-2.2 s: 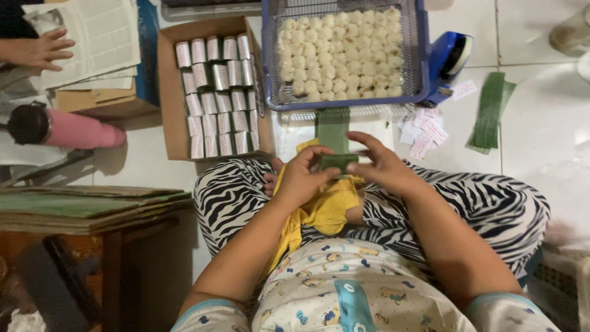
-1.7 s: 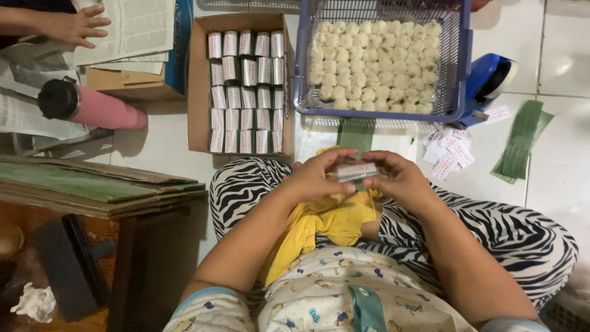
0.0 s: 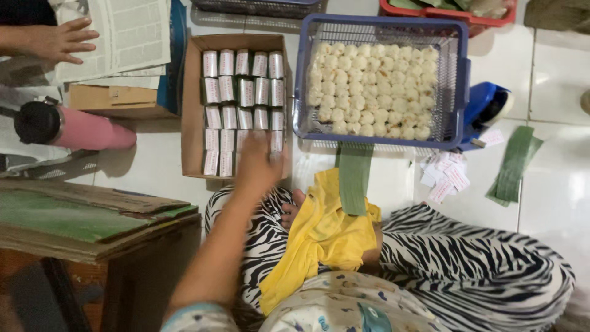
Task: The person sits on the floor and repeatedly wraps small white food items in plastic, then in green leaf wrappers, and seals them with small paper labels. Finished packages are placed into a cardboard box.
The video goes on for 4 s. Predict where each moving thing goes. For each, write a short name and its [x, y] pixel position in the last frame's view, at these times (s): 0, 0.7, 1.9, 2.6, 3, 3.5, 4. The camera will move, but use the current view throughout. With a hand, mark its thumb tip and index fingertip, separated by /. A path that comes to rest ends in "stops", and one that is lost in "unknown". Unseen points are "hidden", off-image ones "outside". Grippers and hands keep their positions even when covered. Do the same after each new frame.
clear plastic wrapping sheet: hidden hidden [396, 179] [396, 179] [382, 163] [451, 146] [407, 188]
left hand: [286, 159]/[274, 134] [356, 240]/[356, 211] [348, 184]/[341, 173] [361, 173]/[347, 150] [374, 167]/[373, 166] [377, 186]/[368, 188] [373, 178]/[374, 176]
right hand: [530, 249]/[558, 242] [514, 245]/[538, 241] [381, 162]/[404, 167] [392, 155]/[389, 156] [389, 147]/[381, 148] [476, 127]/[465, 124] [394, 168]/[389, 174]

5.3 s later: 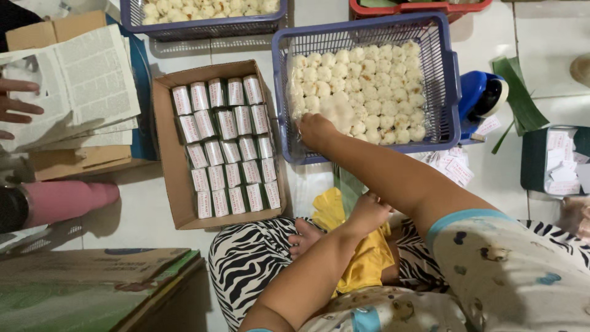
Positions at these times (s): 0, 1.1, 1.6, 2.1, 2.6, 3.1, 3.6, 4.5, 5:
dark green tub of paper labels: [557, 160] [557, 160] [557, 160] [550, 153] [567, 141] [359, 80] [128, 123] hidden hidden
clear plastic wrapping sheet: [330, 115] [385, 177] [387, 191] [380, 197] [386, 194] [391, 200] [392, 189] [390, 185] [387, 198]
small white food ball: [309, 132] [377, 181] [365, 184] [364, 186] [374, 184] [385, 191] [387, 184] [380, 186] [373, 183]
left hand: [393, 198]/[391, 194] [363, 176]/[365, 172] [369, 188]/[368, 180] [368, 188]/[363, 176] [379, 191]/[373, 174] [392, 191]/[386, 173] [392, 190]/[384, 173] [382, 194]/[368, 161] [374, 190]/[372, 174]
right hand: [303, 135]/[301, 126] [386, 179]/[370, 165] [419, 175]/[413, 155] [562, 158]/[572, 164] [576, 167]/outside [422, 63]/[413, 57] [161, 105]/[161, 104] [393, 170]/[392, 161] [388, 182]/[381, 174]

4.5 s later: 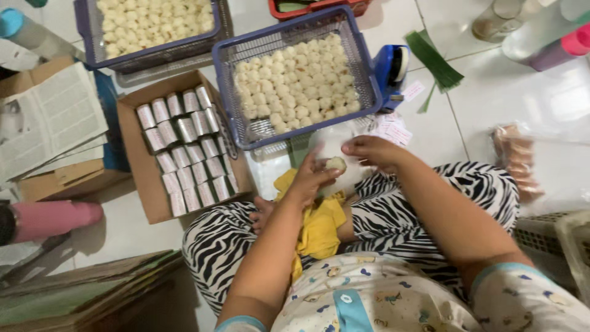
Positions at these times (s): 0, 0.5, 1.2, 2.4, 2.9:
left hand: [336, 171]/[323, 147] [330, 170]/[329, 158] [330, 165]/[327, 152] [326, 170]/[337, 155] [335, 173]/[330, 157]
right hand: [340, 147]/[342, 142] [339, 159]/[334, 155] [360, 161]/[349, 125] [343, 155]/[346, 152] [345, 148]/[349, 129]

